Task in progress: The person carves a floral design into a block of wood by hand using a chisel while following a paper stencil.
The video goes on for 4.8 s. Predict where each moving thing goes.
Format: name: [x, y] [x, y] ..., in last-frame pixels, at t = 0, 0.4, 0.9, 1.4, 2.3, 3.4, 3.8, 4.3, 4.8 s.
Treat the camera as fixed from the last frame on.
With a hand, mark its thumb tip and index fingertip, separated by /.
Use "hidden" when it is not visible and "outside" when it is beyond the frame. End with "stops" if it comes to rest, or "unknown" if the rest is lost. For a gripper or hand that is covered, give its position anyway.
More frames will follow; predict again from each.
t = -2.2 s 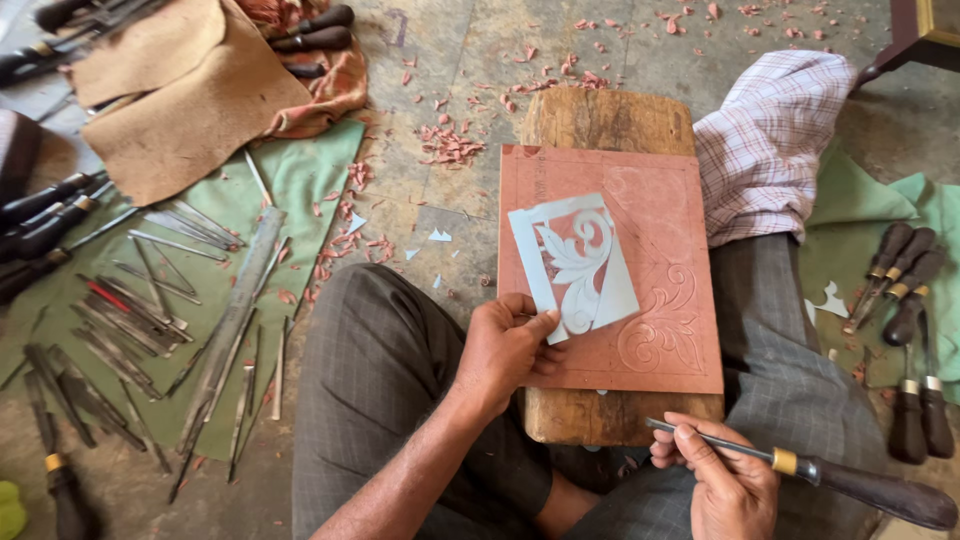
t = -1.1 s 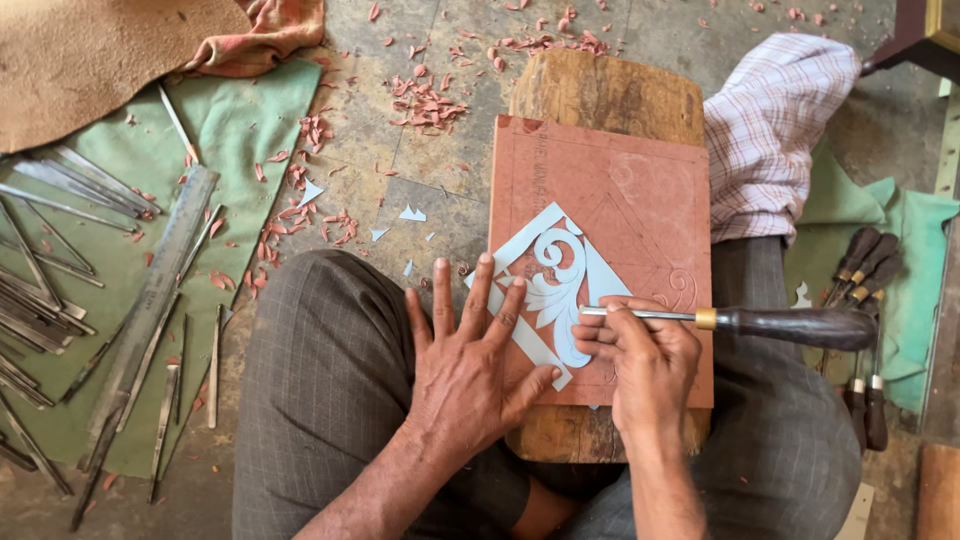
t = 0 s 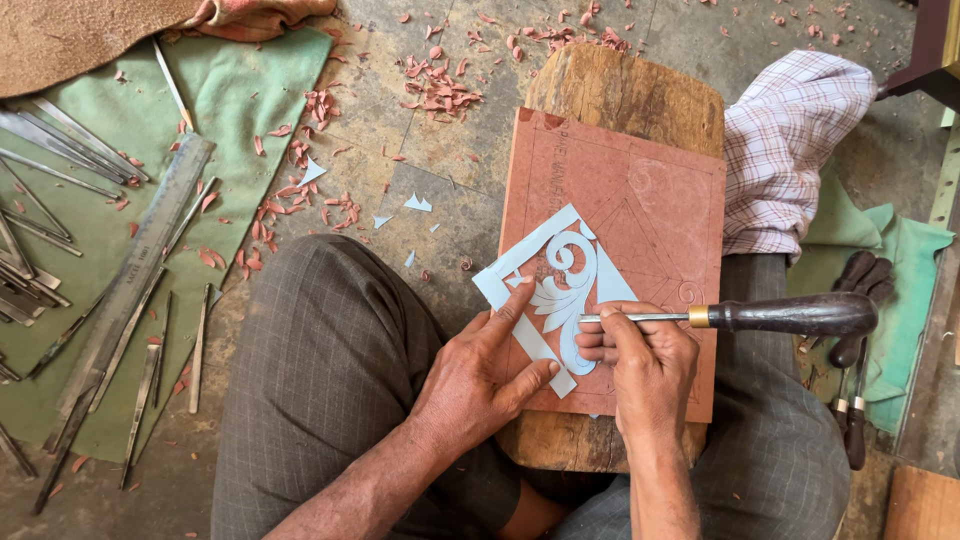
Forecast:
chisel with dark wooden handle and brass ferrule: [723, 315] [722, 299] [712, 287] [711, 288] [704, 283] [684, 275] [676, 273] [665, 281] [716, 287]
right hand: [610, 310]/[600, 309] [611, 304]/[601, 303] [606, 304]/[593, 304] [601, 304]/[591, 308] [598, 311]/[588, 315] [592, 323]/[580, 330] [590, 327]/[579, 336] [587, 339]/[578, 348] [613, 318]/[596, 318]

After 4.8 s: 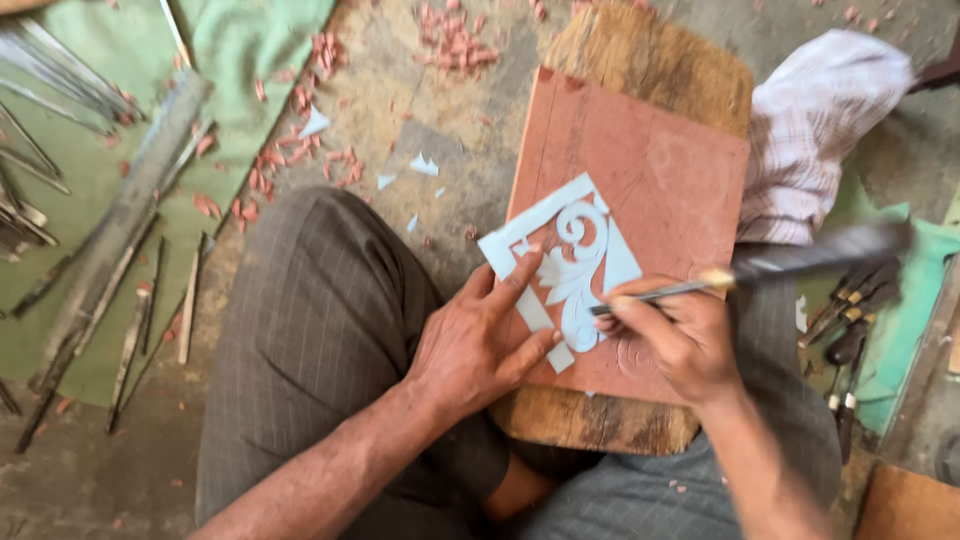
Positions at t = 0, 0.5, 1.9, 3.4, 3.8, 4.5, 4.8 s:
light blue floral paper stencil: [564, 270] [582, 270] [588, 266] [586, 267] [585, 265] stops
chisel with dark wooden handle and brass ferrule: [742, 273] [825, 371] [740, 319] [735, 286] [730, 277] [715, 258] [707, 247]
left hand: [553, 335]/[534, 240] [554, 316]/[543, 222] [564, 311]/[535, 247] [556, 310]/[534, 243] [555, 309]/[533, 244] [554, 309]/[528, 240] [554, 306]/[528, 238]
right hand: [631, 297]/[613, 296] [695, 334]/[683, 323] [624, 290]/[613, 286] [615, 282]/[603, 283] [613, 283]/[599, 285] [607, 289]/[594, 293] [603, 290]/[589, 294]

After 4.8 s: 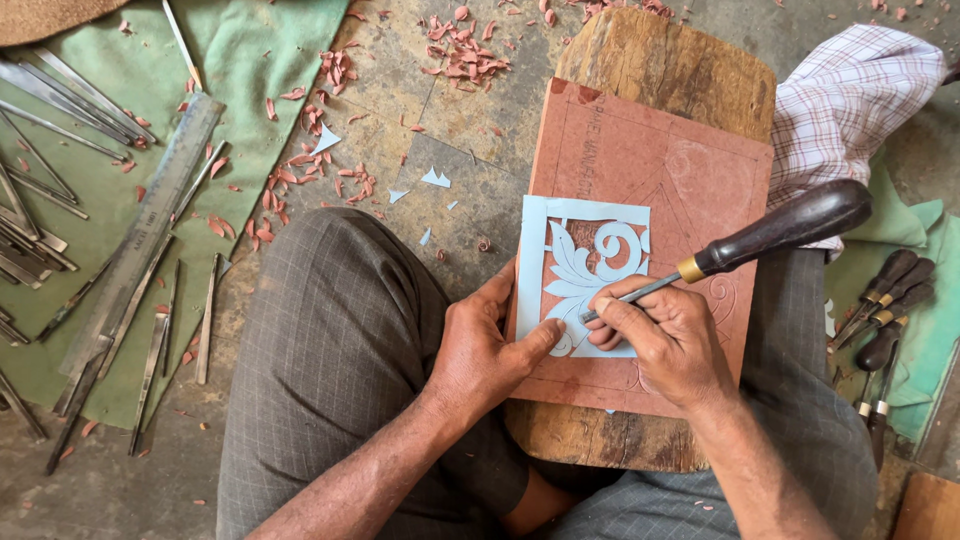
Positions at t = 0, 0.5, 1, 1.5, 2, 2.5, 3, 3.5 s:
chisel with dark wooden handle and brass ferrule: [715, 258] [700, 245] [682, 233] [663, 231] [649, 236] [634, 245] [612, 268] [693, 273]
left hand: [557, 324]/[528, 253] [555, 323]/[528, 254] [551, 321]/[527, 250] [549, 323]/[523, 252] [548, 322]/[524, 252] [548, 321]/[521, 251] [549, 322]/[523, 251] [551, 323]/[502, 225]
right hand: [608, 304]/[594, 308] [606, 306]/[594, 308] [601, 305]/[590, 311] [591, 310]/[590, 318] [589, 315]/[587, 314] [592, 321]/[584, 311] [603, 307]/[562, 279] [614, 312]/[600, 307]

